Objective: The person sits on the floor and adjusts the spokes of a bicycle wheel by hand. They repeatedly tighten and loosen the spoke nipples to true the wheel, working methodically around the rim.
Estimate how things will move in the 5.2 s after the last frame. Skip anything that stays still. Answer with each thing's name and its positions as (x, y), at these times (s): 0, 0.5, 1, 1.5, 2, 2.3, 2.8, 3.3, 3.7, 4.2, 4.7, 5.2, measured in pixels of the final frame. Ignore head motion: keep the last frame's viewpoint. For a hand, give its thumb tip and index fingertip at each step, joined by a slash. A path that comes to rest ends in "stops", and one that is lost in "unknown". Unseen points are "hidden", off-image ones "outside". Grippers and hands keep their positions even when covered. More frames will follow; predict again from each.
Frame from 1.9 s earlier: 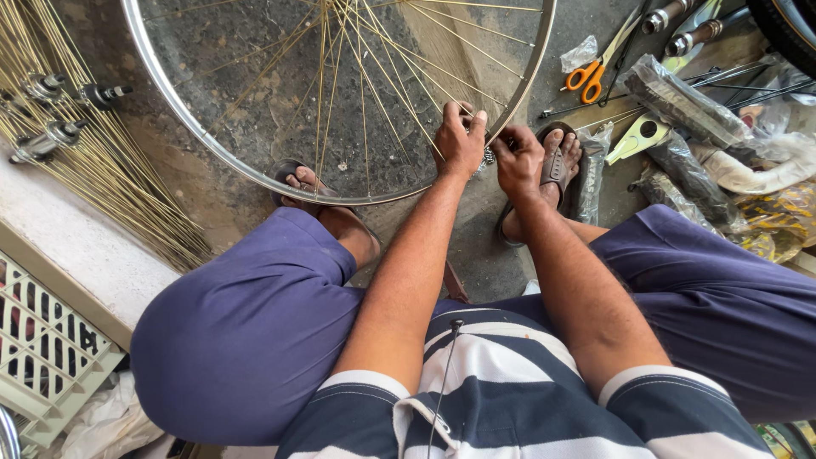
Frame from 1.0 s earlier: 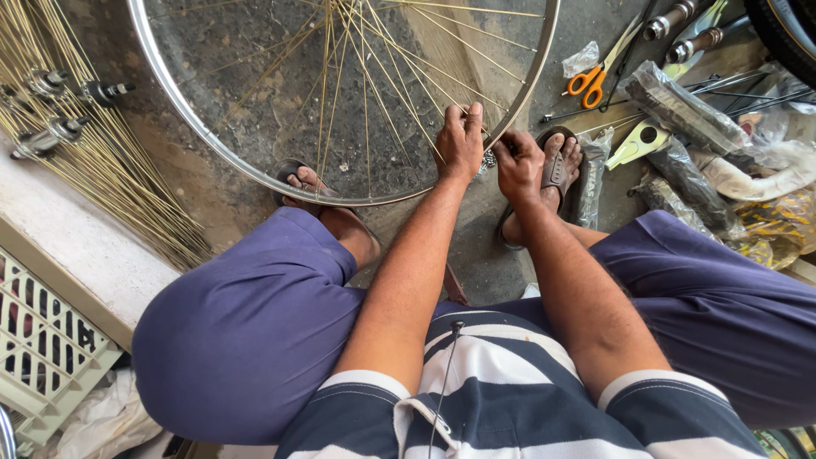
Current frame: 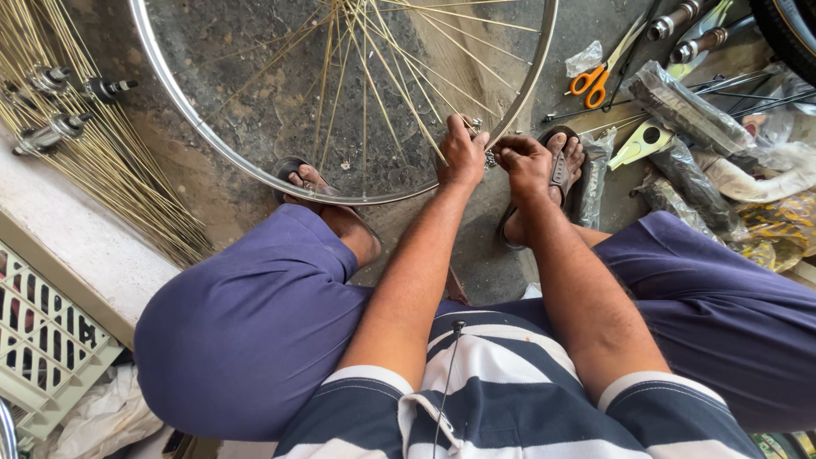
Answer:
silver bicycle wheel with gold spokes: (347, 4) (350, 1) outside outside outside outside (369, 8) (366, 23) (377, 31) (378, 23) outside outside
left hand: (485, 134)/(467, 122) (486, 137)/(465, 119) (488, 138)/(465, 119) (493, 141)/(463, 120) (429, 109)/(380, 106) (444, 124)/(415, 108) (457, 144)/(449, 144) (482, 138)/(470, 130) (491, 136)/(479, 126) (489, 137)/(478, 132) (490, 147)/(479, 129) (492, 142)/(472, 129)
right hand: (504, 148)/(503, 140) (507, 145)/(505, 138) (501, 151)/(498, 145) (491, 156)/(488, 150) (500, 155)/(495, 145) (500, 152)/(494, 140) (520, 137)/(517, 124) (504, 158)/(503, 148) (495, 159)/(495, 153) (490, 155)/(499, 152) (492, 161)/(491, 154) (489, 162)/(490, 154)

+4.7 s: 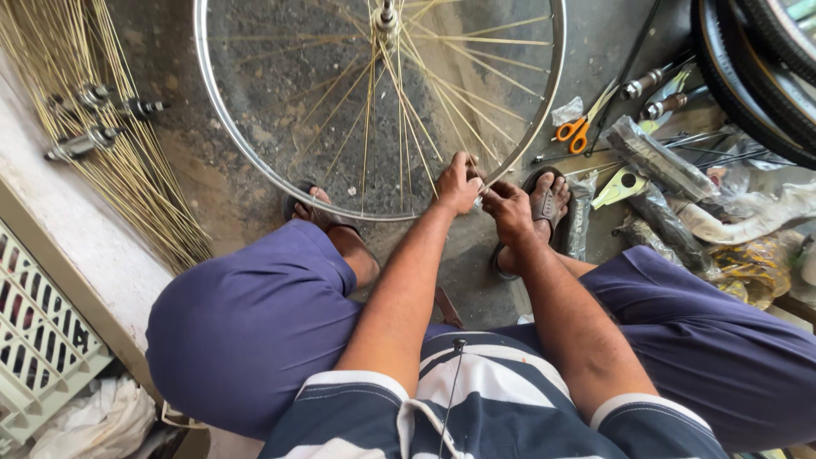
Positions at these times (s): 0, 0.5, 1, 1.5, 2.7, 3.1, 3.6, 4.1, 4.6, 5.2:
left hand: (480, 177)/(470, 161) (482, 173)/(464, 161) (480, 173)/(467, 159) (482, 173)/(469, 158) (483, 171)/(469, 156) (481, 170)/(467, 157) (490, 166)/(462, 154) (368, 111)/(323, 116) (366, 101)/(330, 86) (395, 96)/(386, 86)
right hand: (482, 190)/(481, 184) (479, 191)/(480, 184) (482, 192)/(481, 184) (484, 192)/(482, 184) (484, 189)/(483, 182) (486, 191)/(485, 181) (516, 169)/(494, 183) (490, 165)/(487, 178) (491, 169)/(489, 180) (494, 163)/(492, 171)

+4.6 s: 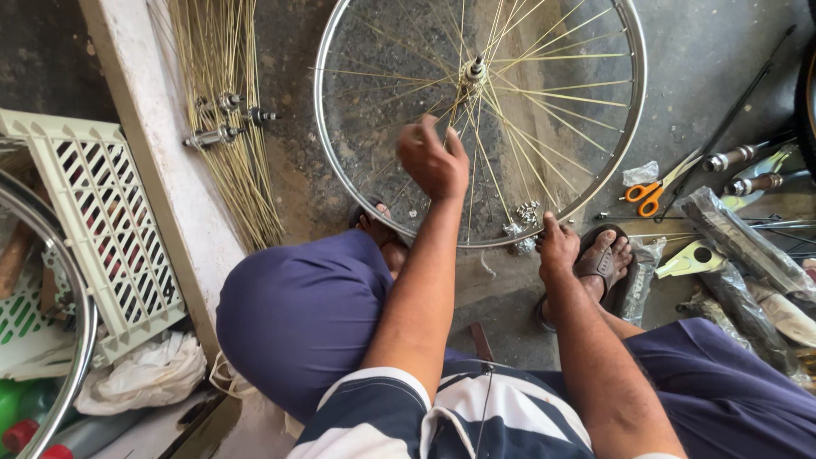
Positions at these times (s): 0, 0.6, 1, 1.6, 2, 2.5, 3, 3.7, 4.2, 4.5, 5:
silver bicycle wheel with gold spokes: (474, 78) (468, 76) (466, 81) (465, 95) (468, 108) (466, 110) (471, 108) (477, 88) stops
left hand: (449, 133)/(422, 117) (472, 135)/(466, 126) (483, 196)/(468, 158) (538, 210)/(526, 212) (541, 205)/(529, 205) (540, 207)/(529, 210) (542, 210)/(528, 211) (533, 235)/(526, 234) (532, 234)/(529, 231) (528, 230)/(522, 233) (529, 226)/(526, 227)
right hand: (548, 215)/(544, 226) (553, 210)/(549, 217) (559, 204)/(557, 215) (574, 236)/(574, 225) (540, 241)/(540, 236) (540, 236)/(553, 232) (539, 236)/(541, 231) (535, 244)/(536, 241) (534, 245)/(537, 240) (537, 242)/(537, 241) (543, 244)/(541, 243)

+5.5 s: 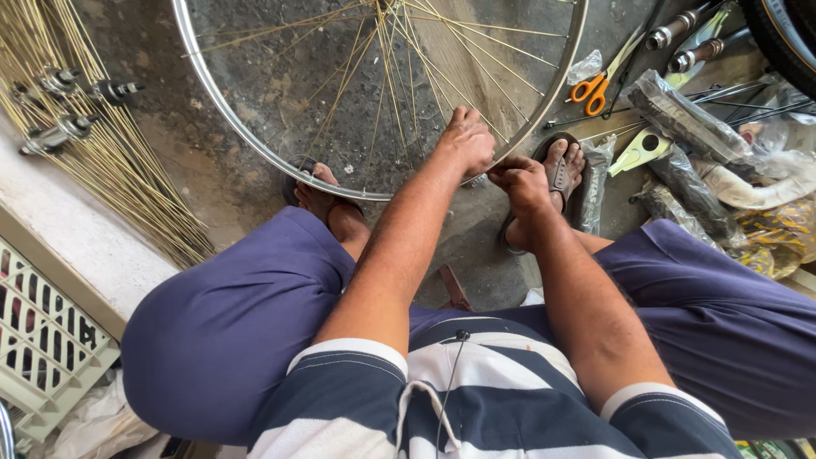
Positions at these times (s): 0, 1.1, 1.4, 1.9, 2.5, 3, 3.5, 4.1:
silver bicycle wheel with gold spokes: (384, 4) (383, 23) (391, 33) (389, 34) (388, 29) (379, 4) outside outside
left hand: (473, 157)/(473, 158) (467, 154)/(460, 154) (493, 146)/(479, 144) (489, 142)/(475, 136) (487, 155)/(482, 138) (482, 150)/(464, 136) (487, 157)/(474, 137) (488, 159)/(481, 140)
right hand: (503, 175)/(497, 164) (493, 183)/(492, 174) (496, 179)/(494, 174) (491, 169)/(503, 165) (488, 166)/(490, 163) (479, 169)/(486, 166) (486, 173)/(487, 165) (488, 173)/(490, 165)

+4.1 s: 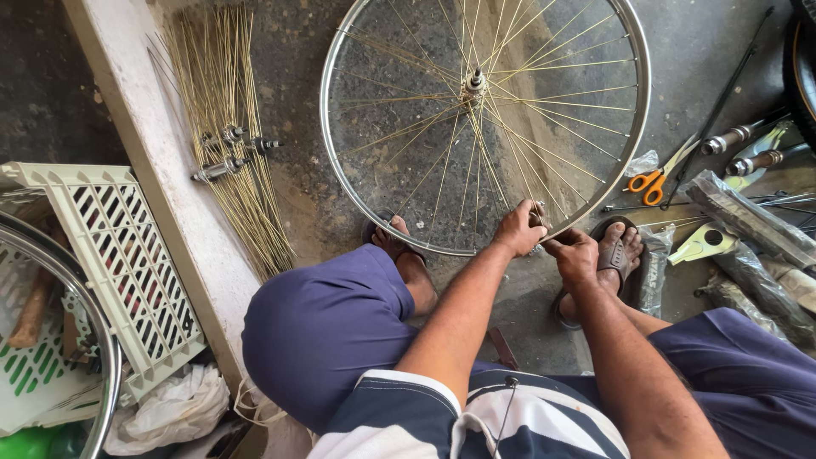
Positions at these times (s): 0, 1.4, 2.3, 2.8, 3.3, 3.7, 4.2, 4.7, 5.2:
silver bicycle wheel with gold spokes: (476, 89) (470, 86) (477, 90) (443, 116) (456, 106) (455, 111) (454, 105) stops
left hand: (547, 228)/(541, 211) (549, 223)/(533, 210) (493, 117)/(485, 120) (465, 169)/(479, 176) (438, 213)/(433, 195) (434, 211)/(420, 199) (451, 213)/(448, 212) (480, 219)/(477, 213) (494, 200)/(480, 180)
right hand: (546, 241)/(547, 235) (543, 240)/(547, 242) (561, 231)/(579, 217) (582, 193)/(589, 186) (572, 210)/(592, 196) (571, 232)/(589, 216) (567, 233)/(584, 216) (567, 232)/(582, 216) (561, 236)/(571, 221)

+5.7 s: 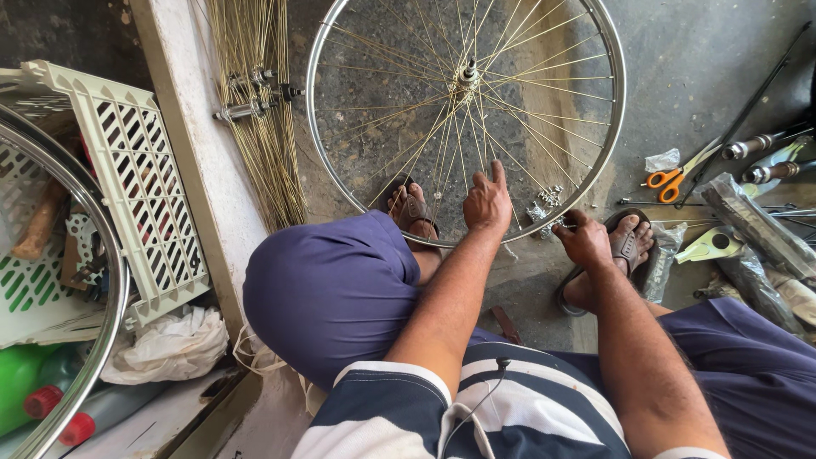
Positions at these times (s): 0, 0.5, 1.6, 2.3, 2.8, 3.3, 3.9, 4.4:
silver bicycle wheel with gold spokes: (467, 80) (464, 80) (464, 82) (460, 88) (465, 88) (491, 75) (480, 82) (480, 72)
left hand: (492, 193)/(490, 159) (492, 195)/(488, 177) (495, 192)/(491, 181) (472, 167)/(454, 143) (470, 170)/(451, 156) (452, 139)/(453, 136) (407, 104)/(396, 76) (472, 162)/(462, 150)
right hand: (554, 226)/(566, 215) (552, 226)/(563, 216) (552, 230)/(559, 215) (573, 210)/(581, 205) (583, 183)/(579, 186) (550, 217)/(542, 223) (631, 182)/(600, 185) (576, 187)/(572, 199)

